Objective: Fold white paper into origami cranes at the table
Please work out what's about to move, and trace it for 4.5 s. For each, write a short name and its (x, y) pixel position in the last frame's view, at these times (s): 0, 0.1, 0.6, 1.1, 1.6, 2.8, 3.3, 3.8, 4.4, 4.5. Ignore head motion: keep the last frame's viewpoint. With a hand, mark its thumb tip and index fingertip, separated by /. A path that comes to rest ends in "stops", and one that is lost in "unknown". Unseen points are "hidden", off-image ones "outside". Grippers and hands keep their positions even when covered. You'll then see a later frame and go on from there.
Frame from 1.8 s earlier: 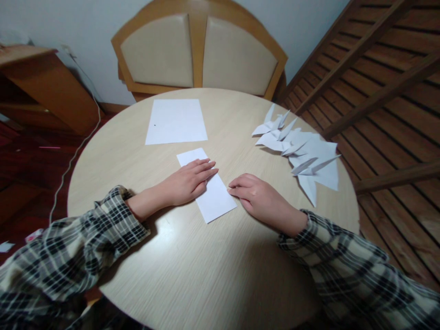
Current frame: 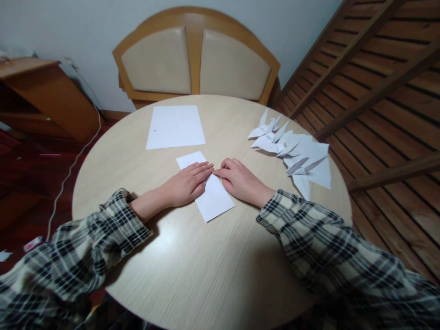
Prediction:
white paper sheet with triangular fold: (206, 187) (206, 187) (206, 187) (206, 187) (204, 189) (210, 168) (212, 172) stops
left hand: (205, 184)/(214, 170) (205, 184)/(214, 170) (205, 184)/(214, 170) (205, 184)/(213, 170) (204, 190)/(221, 193) (201, 175)/(207, 164) stops
right hand: (221, 177)/(212, 175) (222, 177)/(213, 177) (234, 188)/(222, 192) (247, 207)/(231, 209) (243, 192)/(226, 187) (212, 187)/(205, 185) (226, 199)/(220, 198) (238, 204)/(228, 203) (255, 199)/(239, 195) (247, 185)/(238, 174)

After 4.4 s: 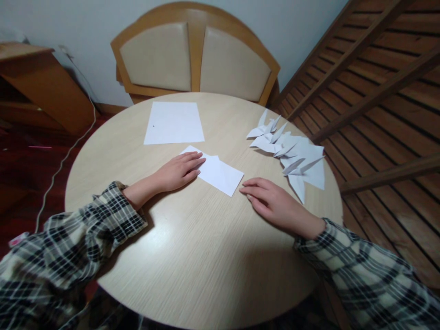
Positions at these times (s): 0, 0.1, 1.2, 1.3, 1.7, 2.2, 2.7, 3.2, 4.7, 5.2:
white paper sheet with triangular fold: (212, 170) (212, 170) (207, 191) (210, 195) (216, 197) (222, 198) (219, 195) (220, 195) (215, 196) (213, 196)
left hand: (199, 172)/(206, 161) (199, 172)/(205, 161) (198, 169)/(205, 168) (206, 184)/(210, 181) (210, 190)/(213, 183) (214, 190)/(211, 180) (210, 172)/(212, 169) (209, 172)/(211, 170) (209, 172)/(213, 167) (209, 173)/(213, 166)
right hand: (252, 197)/(237, 192) (245, 183)/(236, 172) (233, 157)/(228, 156) (229, 159)/(226, 158) (238, 154)/(233, 159) (229, 162)/(230, 158) (229, 160)/(229, 156) (229, 161)/(229, 156) (230, 165)/(226, 161) (230, 167)/(225, 162)

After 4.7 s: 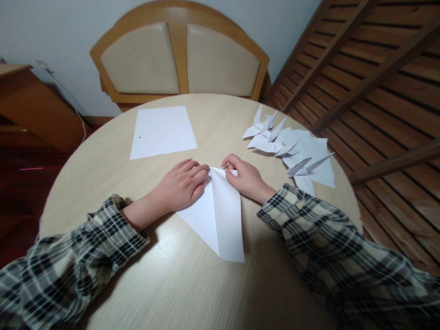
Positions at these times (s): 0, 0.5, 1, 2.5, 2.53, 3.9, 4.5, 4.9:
left hand: (205, 184)/(209, 177) (205, 184)/(209, 176) (205, 184)/(208, 177) (205, 186)/(209, 177) (205, 186)/(209, 177) (206, 184)/(209, 175) (203, 179)/(204, 173) (205, 195)/(212, 177)
right hand: (228, 172)/(223, 168) (227, 175)/(222, 170) (228, 166)/(226, 160) (228, 164)/(226, 157) (228, 164)/(226, 157) (232, 179)/(227, 171) (232, 175)/(232, 172) (234, 174)/(233, 172)

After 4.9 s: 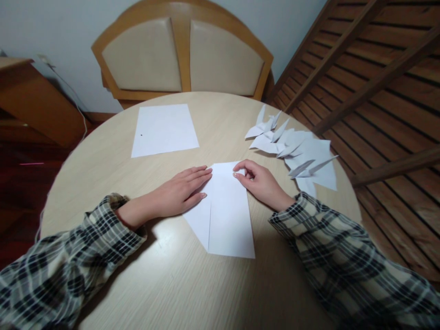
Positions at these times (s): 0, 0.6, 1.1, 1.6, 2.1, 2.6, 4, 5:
white paper sheet with triangular fold: (219, 208) (219, 208) (216, 207) (219, 198) (220, 196) (221, 196) (216, 198) (218, 190)
right hand: (236, 174)/(234, 173) (240, 179)/(233, 175) (241, 181)/(234, 178) (237, 172)/(235, 184) (238, 177)/(232, 174) (239, 178)/(232, 172) (246, 186)/(231, 176) (239, 183)/(231, 179)

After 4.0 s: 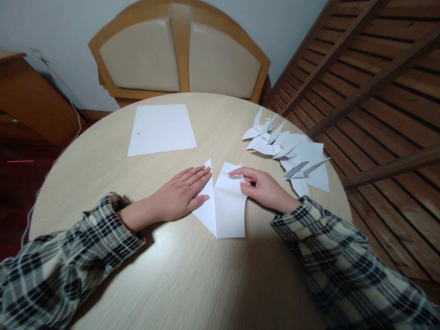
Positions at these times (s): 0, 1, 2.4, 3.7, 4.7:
white paper sheet with triangular fold: (213, 198) (215, 190) (211, 181) (199, 180) (197, 173)
right hand: (243, 186)/(228, 177) (236, 183)/(228, 179) (236, 176)/(233, 187) (235, 185)/(231, 185) (237, 184)/(230, 181)

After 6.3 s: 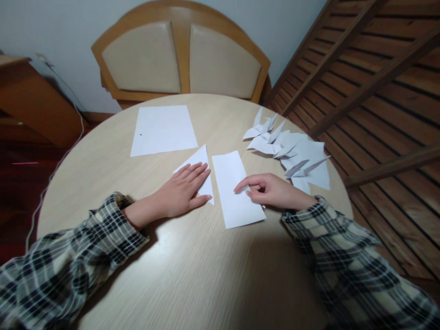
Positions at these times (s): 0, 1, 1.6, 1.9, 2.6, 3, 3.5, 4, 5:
white paper sheet with triangular fold: (199, 172) hidden (199, 171) (199, 171) (206, 178) (208, 175) (207, 179) (209, 172) (201, 169)
rectangular white paper strip: (236, 189) (388, 84) (326, 148) (318, 156) stops
right hand: (248, 197)/(234, 193) (364, 129)/(387, 96) unknown

